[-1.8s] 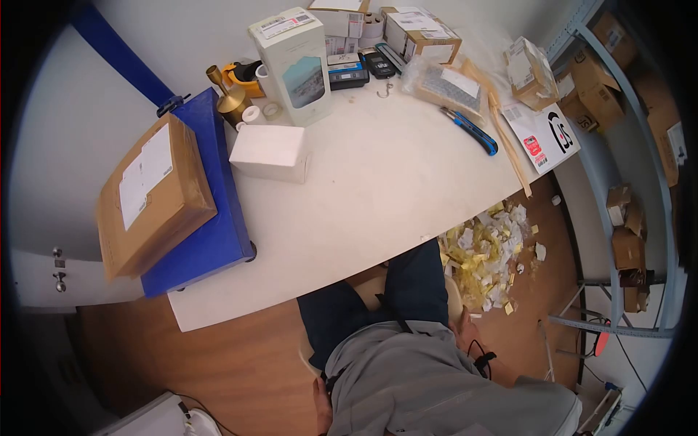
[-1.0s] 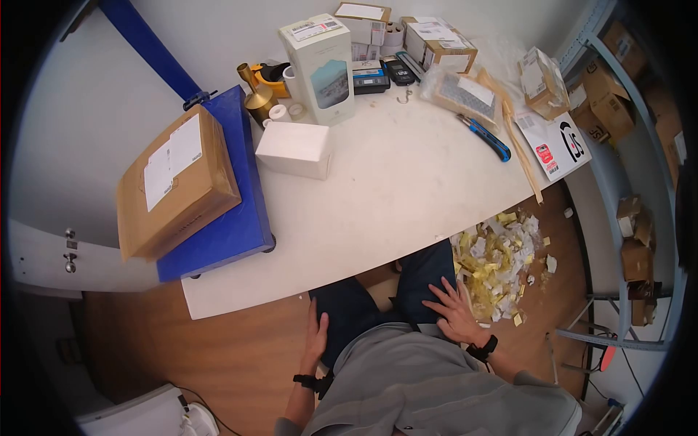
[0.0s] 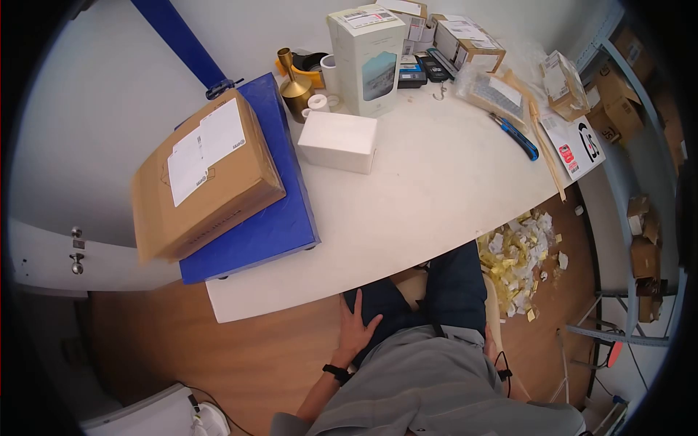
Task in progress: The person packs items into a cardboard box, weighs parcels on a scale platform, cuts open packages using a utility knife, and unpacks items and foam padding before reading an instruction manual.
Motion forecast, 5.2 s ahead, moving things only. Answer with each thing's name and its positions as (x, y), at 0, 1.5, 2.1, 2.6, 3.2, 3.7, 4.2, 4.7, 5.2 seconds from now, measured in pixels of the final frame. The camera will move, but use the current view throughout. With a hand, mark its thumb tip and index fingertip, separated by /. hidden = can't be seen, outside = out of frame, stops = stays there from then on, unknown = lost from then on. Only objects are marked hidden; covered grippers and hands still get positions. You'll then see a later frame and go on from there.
left hand: (381, 316)/(358, 290) (386, 324)/(385, 316) (386, 326)/(382, 320) (379, 330)/(373, 326) (364, 375)/(359, 369) (382, 352)/(384, 350) (386, 348)/(384, 335) (377, 340)/(377, 334) (393, 340)/(394, 333)
right hand: (469, 324)/(473, 304) (459, 304)/(456, 284) (447, 319)/(448, 312) (437, 312)/(431, 304) (382, 331)/(383, 323) (397, 314)/(398, 311) (397, 305)/(396, 303) (400, 295)/(397, 296) (404, 302)/(400, 302)

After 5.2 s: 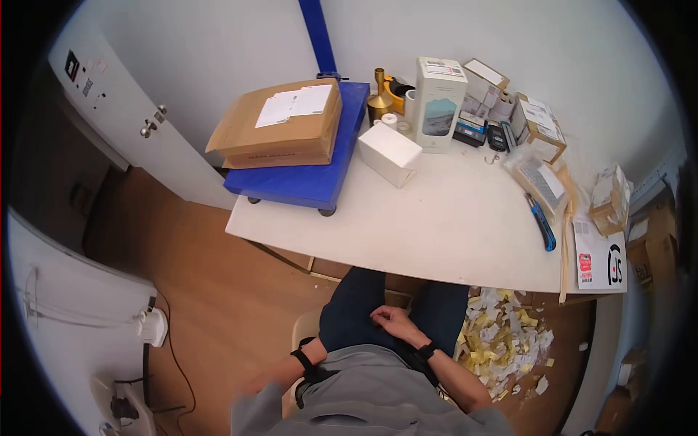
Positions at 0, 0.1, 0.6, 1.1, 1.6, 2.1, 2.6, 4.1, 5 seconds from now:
left hand: (346, 351)/(351, 347) (351, 347)/(357, 343) (367, 319)/(376, 315) (299, 353)/(303, 344) (294, 405)/(294, 403) (289, 379)/(289, 373) (290, 341)/(292, 333) (312, 311)/(309, 296) (343, 310)/(332, 285)
right hand: (374, 317)/(371, 316) (375, 317)/(372, 316) (385, 314)/(383, 313) (431, 320)/(427, 319) (445, 405)/(444, 403) outside outside (437, 356)/(447, 360) (404, 338)/(455, 335)

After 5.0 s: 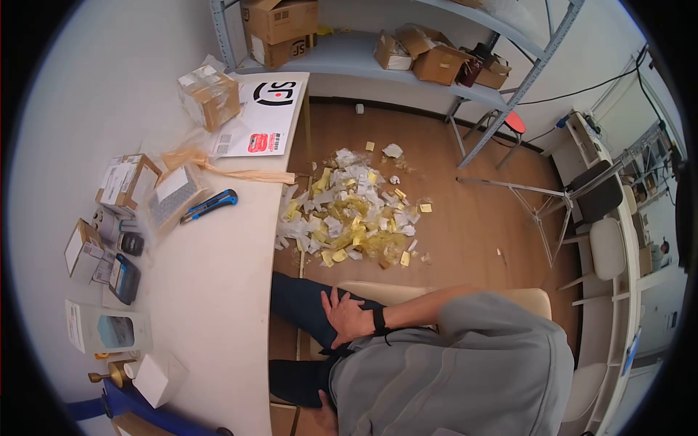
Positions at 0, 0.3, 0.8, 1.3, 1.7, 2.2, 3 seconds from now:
long tan plastic strip: (229, 171) (229, 171) (223, 172) (205, 159) (224, 158) stops
flat bubble-wrapped package with white label: (172, 197) (172, 197) (172, 197) (172, 197) (170, 199) (169, 194) (169, 179)
left hand: (322, 393)/(301, 401) (317, 401)/(301, 403) (250, 431)/(242, 429) (243, 420)/(232, 418) (241, 419)/(232, 418) (242, 419)/(238, 417) (237, 415)/(239, 415)
right hand: (337, 346)/(328, 293) (336, 342)/(323, 294) (277, 193)/(280, 177) (230, 149)/(230, 137) (189, 193)/(208, 177) (192, 173)/(197, 164) (267, 190)/(266, 167)

